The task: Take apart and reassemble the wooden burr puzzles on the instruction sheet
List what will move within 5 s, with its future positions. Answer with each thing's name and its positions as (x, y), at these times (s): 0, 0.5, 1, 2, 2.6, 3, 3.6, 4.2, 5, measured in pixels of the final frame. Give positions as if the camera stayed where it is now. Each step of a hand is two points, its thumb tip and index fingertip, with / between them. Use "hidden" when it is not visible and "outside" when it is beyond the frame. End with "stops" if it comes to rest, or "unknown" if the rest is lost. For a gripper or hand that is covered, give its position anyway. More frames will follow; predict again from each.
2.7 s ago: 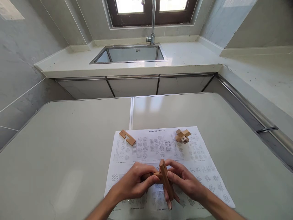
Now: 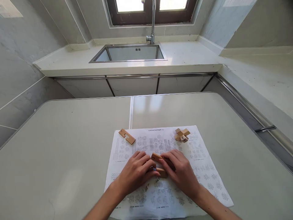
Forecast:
flat brown notched slat marked 3: (156, 172) (156, 171) (156, 172) (154, 169) (132, 160) (123, 155) (124, 151) stops
flat brown slotted wooden slat: (159, 159) (156, 158) (157, 163) (156, 160) (133, 153) (125, 147) (124, 144) stops
left hand: (159, 171)/(152, 170) (158, 168)/(154, 161) (161, 180)/(160, 157) (160, 177)/(157, 157) (136, 165)/(135, 150) (126, 159)/(127, 139) (128, 155)/(126, 134) (157, 165)/(159, 158) (151, 159)/(141, 163)
right hand: (163, 160)/(160, 160) (162, 158)/(158, 156) (164, 158)/(159, 153) (165, 158)/(161, 155) (165, 158)/(162, 155) (164, 158)/(162, 155) (165, 158)/(161, 155) (167, 158)/(162, 157) (169, 151)/(165, 153)

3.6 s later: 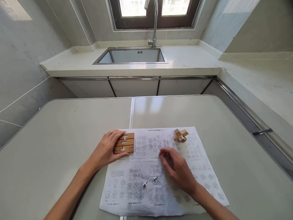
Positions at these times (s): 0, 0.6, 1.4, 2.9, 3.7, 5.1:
small pale notched burr piece: (180, 136) (180, 136) (180, 136) (164, 161) (160, 168) (165, 166)
small pale notched burr piece: (179, 134) (179, 134) (179, 134) (162, 157) (157, 162) (156, 153)
small pale notched burr piece: (182, 137) (182, 137) (182, 137) (160, 165) (157, 172) (157, 165)
left hand: (128, 153)/(126, 133) (155, 163)/(158, 156) (149, 156)/(140, 160) (157, 178)/(168, 151) (162, 198)/(166, 162) (166, 179)/(160, 154)
right hand: (163, 157)/(160, 154) (165, 157)/(160, 155) (167, 150)/(164, 152) (169, 170)/(170, 190) (161, 176)/(166, 193) (159, 171)/(156, 161)

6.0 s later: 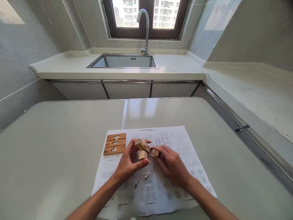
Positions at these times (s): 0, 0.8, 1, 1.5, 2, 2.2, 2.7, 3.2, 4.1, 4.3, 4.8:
small pale notched burr piece: (156, 153) (157, 150) (155, 150) (155, 150) (155, 150) (155, 150) (155, 150) (151, 149) (151, 155) (148, 157) (108, 173)
small pale notched burr piece: (142, 145) (146, 148) (147, 149) (151, 151) (159, 140) (159, 140) (158, 143) (155, 148) (155, 153) (152, 154) (112, 166)
small pale notched burr piece: (142, 155) (147, 157) (148, 158) (149, 160) (149, 154) (149, 155) (149, 154) (146, 153) (146, 158) (144, 160) (104, 178)
left hand: (148, 161)/(147, 145) (155, 166)/(150, 147) (156, 167)/(151, 148) (157, 168)/(151, 147) (154, 161)/(147, 147) (154, 160)/(146, 149) (156, 160)/(147, 148) (153, 157)/(149, 142) (154, 160)/(153, 145) (150, 161)/(150, 145) (116, 174)/(107, 159)
right hand: (156, 157)/(150, 149) (157, 153)/(154, 146) (157, 156)/(153, 147) (157, 158)/(153, 154) (162, 146)/(161, 146) (163, 146)/(162, 146) (162, 147)/(162, 146) (159, 154)/(157, 151) (162, 162)/(153, 156) (161, 158)/(153, 153) (159, 158)/(153, 158)

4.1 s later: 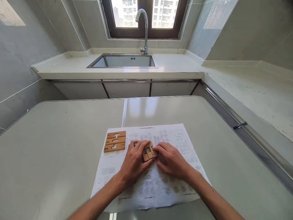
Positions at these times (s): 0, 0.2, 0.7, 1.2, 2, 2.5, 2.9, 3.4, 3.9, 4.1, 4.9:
small pale notched burr piece: (149, 152) (147, 153) (108, 169) (107, 161) stops
small pale notched burr piece: (153, 150) (150, 151) (111, 163) (111, 156) stops
small pale notched burr piece: (145, 155) (143, 157) (104, 174) (104, 166) stops
left hand: (152, 157)/(152, 142) (149, 158)/(149, 142) (116, 170)/(107, 155) (115, 161)/(105, 149) (101, 127)/(103, 128) (105, 129)/(105, 133) stops
right hand: (161, 159)/(152, 153) (160, 155)/(152, 150) (158, 154)/(152, 154) (158, 154)/(152, 155) (158, 154)/(152, 155) (157, 153)/(152, 155) stops

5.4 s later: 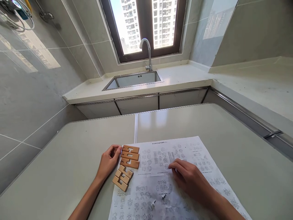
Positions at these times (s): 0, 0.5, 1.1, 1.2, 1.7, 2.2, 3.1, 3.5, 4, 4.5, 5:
flat brown notched wooden slat: (130, 149) (130, 149) (132, 150) (132, 150) (133, 150) (134, 150) (141, 148) (156, 154) (166, 163) (165, 159) (165, 159)
flat brown notched slat marked 3: (130, 163) (130, 163) (130, 163) (130, 163) (130, 163) (130, 162) (138, 160) (152, 168) (164, 180) (164, 179) (169, 179)
flat brown slotted wooden slat: (130, 156) (130, 156) (131, 156) (131, 156) (131, 156) (132, 155) (140, 153) (153, 160) (163, 171) stops
left hand: (122, 147)/(122, 150) (122, 147)/(123, 150) (128, 160)/(129, 153) (127, 160)/(129, 153) (128, 160)/(131, 153) (127, 159)/(124, 157) (134, 159)/(131, 155) (150, 166)/(146, 162) (162, 166)/(159, 160) (159, 164)/(156, 163) (160, 169)/(160, 168)
right hand: (175, 169)/(170, 171) (176, 169)/(170, 172) (176, 170)/(170, 173) (176, 170)/(170, 173) (177, 170)/(171, 174) (177, 170)/(172, 173) (176, 169)/(171, 172) (176, 169)/(171, 172) (174, 174)/(171, 175) (170, 186)/(170, 178) (173, 186)/(177, 176)

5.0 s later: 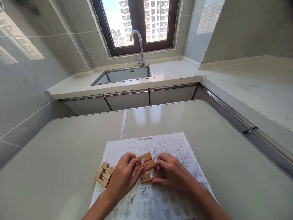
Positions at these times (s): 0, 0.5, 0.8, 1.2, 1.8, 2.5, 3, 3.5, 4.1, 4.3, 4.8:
flat brown notched slat marked 3: (151, 176) (152, 176) (156, 167) (152, 159) (147, 159) (147, 165) (146, 166) (145, 165) (145, 165) (145, 165) (139, 160)
flat brown slotted wooden slat: (145, 166) (146, 169) (145, 168) (136, 157) (135, 155) (138, 156) (143, 159) (146, 166) (145, 168) (145, 167) (139, 161)
left hand: (141, 167)/(141, 166) (144, 172)/(141, 169) (143, 171)/(140, 175) (133, 161)/(137, 161) (134, 164)/(138, 150) (135, 166)/(138, 150) (137, 169)/(144, 158) (138, 173)/(145, 167) (138, 174)/(140, 163) (138, 173)/(139, 162) (132, 167)/(133, 163)
right hand: (154, 183)/(157, 173) (153, 178)/(163, 175) (157, 161)/(165, 167) (158, 158)/(154, 163) (153, 159)/(148, 161) (147, 169)/(141, 169) (145, 176)/(149, 185) (142, 179)/(149, 187) (142, 178)/(148, 186) (143, 177)/(147, 185) (144, 177)/(148, 181)

